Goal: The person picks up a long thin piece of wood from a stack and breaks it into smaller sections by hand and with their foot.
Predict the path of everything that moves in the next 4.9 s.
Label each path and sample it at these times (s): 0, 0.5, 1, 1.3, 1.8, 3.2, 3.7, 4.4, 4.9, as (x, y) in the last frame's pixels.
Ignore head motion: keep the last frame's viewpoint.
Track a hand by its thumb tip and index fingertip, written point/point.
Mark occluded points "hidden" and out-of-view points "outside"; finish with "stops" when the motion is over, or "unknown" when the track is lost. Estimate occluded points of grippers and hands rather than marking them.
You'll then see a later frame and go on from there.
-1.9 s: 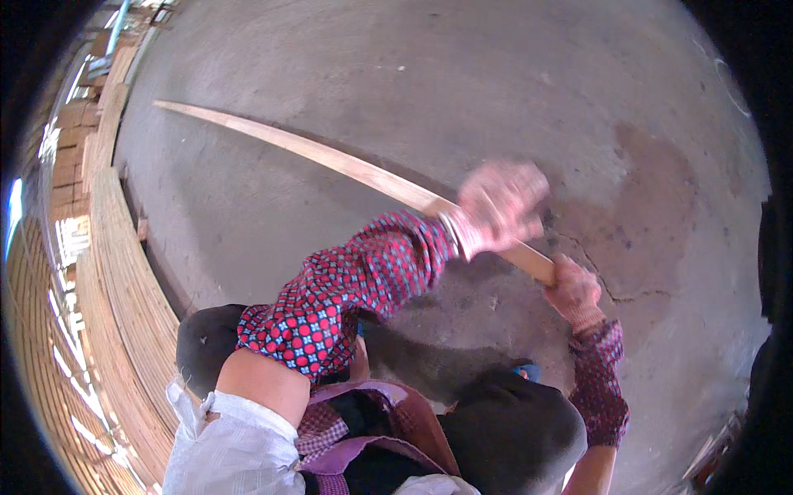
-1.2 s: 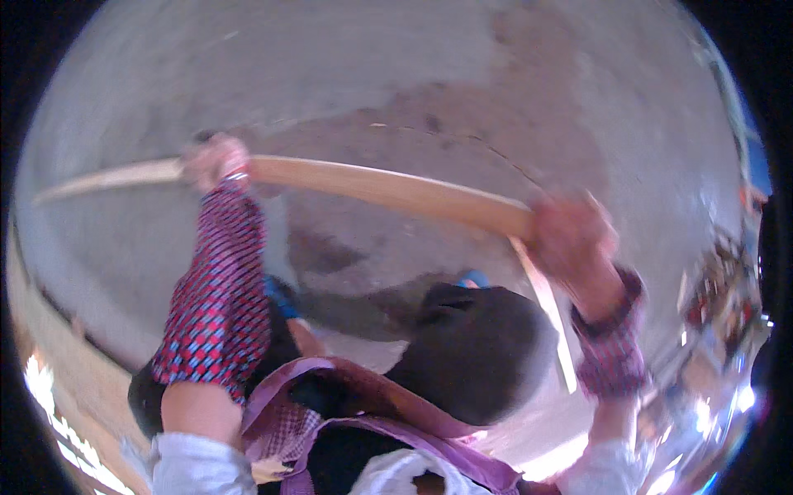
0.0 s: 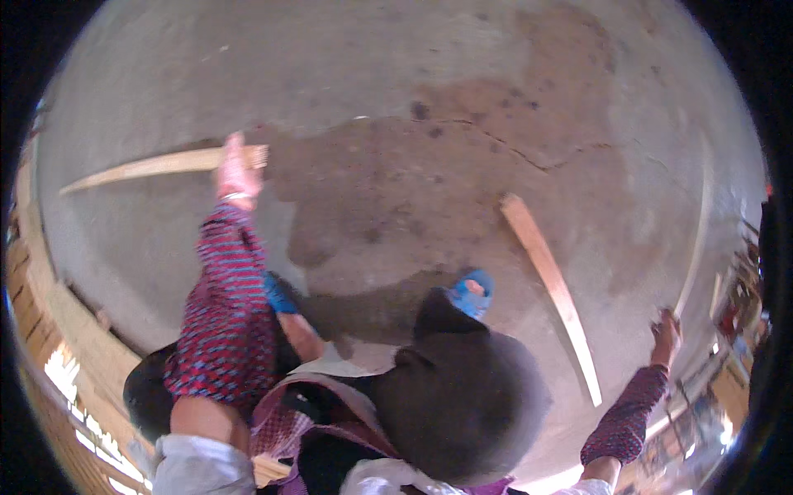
long thin wooden strip: (167, 163) (251, 159) (238, 176) (236, 179) (255, 121) (229, 113) (232, 113) (129, 110) (159, 129)
broken wooden slat: (703, 229) (710, 309) stops
pale broken wooden slat: hidden hidden hidden hidden hidden (383, 121) (402, 123) (358, 117) (420, 58)
left hand: (228, 138)/(236, 143) (462, 213)/(461, 183) (204, 157)/(183, 179) (209, 161)/(187, 185) (216, 106)/(229, 114) (194, 105)/(207, 115) (214, 100)/(225, 109) (154, 86)/(170, 93) (234, 97)/(244, 104)
right hand: (667, 307)/(668, 300) (457, 196)/(455, 143) (472, 205)/(478, 185) (491, 230)/(495, 205) (572, 164)/(574, 148) (524, 182)/(523, 154) (546, 177)/(546, 153) (522, 157)/(517, 132) (551, 157)/(556, 133)

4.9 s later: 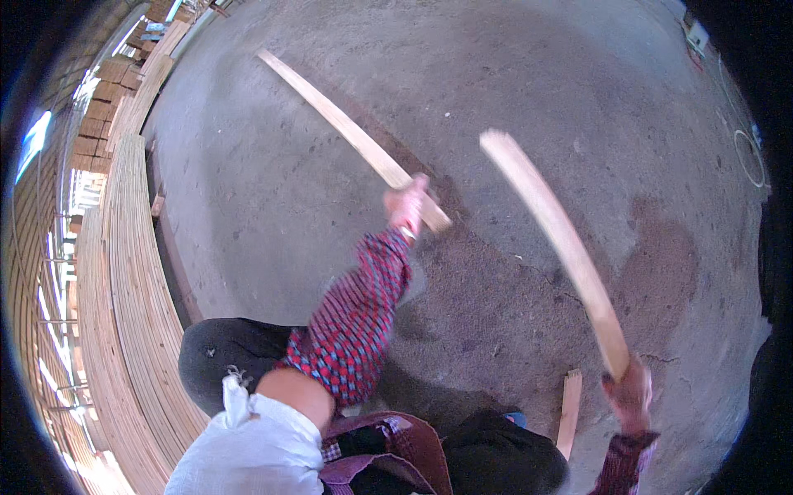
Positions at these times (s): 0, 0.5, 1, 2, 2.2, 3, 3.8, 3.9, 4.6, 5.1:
long thin wooden strip: (359, 140) (442, 196) (459, 234) (460, 244) (452, 222) (456, 200) (552, 211) stops
shorter wooden strip: (569, 418) (569, 418) (569, 418) (569, 418) (569, 418) (569, 418) (569, 418) (569, 418) (536, 392) (589, 409)
pale broken wooden slat: (570, 245) (568, 225) stops
left hand: (433, 175)/(433, 184) (536, 301)/(538, 312) (429, 172)/(405, 174) (441, 172)/(436, 175) (428, 140)/(420, 141) (531, 352)/(531, 333) (531, 336)/(529, 327) (530, 340)/(530, 336) (470, 212)/(477, 220) (512, 216)/(517, 224)
right hand: (607, 380)/(621, 364) (556, 327)/(573, 302) (566, 405)/(575, 390) (565, 389)/(577, 373) (569, 386)/(582, 365) (486, 285)/(507, 267) (598, 307)/(626, 287) (589, 351)/(617, 334) (489, 330)/(515, 310) (521, 377)/(558, 361)

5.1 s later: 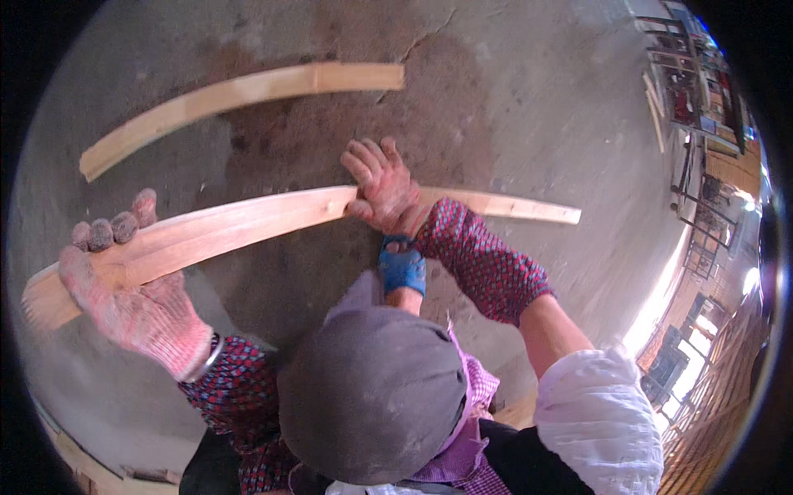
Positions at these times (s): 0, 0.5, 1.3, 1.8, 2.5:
long thin wooden strip: (198, 106) (198, 106) (198, 106) (198, 106) (226, 79)
shorter wooden strip: (328, 204) (231, 239) (144, 247) (110, 147) (165, 75)
pale broken wooden slat: (242, 88) (242, 88) (242, 88) (242, 88) (234, 64)
short wooden slat with jointed end: hidden (492, 203) (227, 171) (133, 110) (203, 60)
left hand: (82, 257)/(100, 237) (136, 263)/(149, 261) (141, 216)/(162, 184) (165, 115)/(178, 129) (208, 103)/(215, 28)
right hand: (351, 210)/(349, 158) (398, 209)/(394, 176) (302, 206)/(273, 149) (197, 108)/(180, 71) (213, 68)/(222, 28)

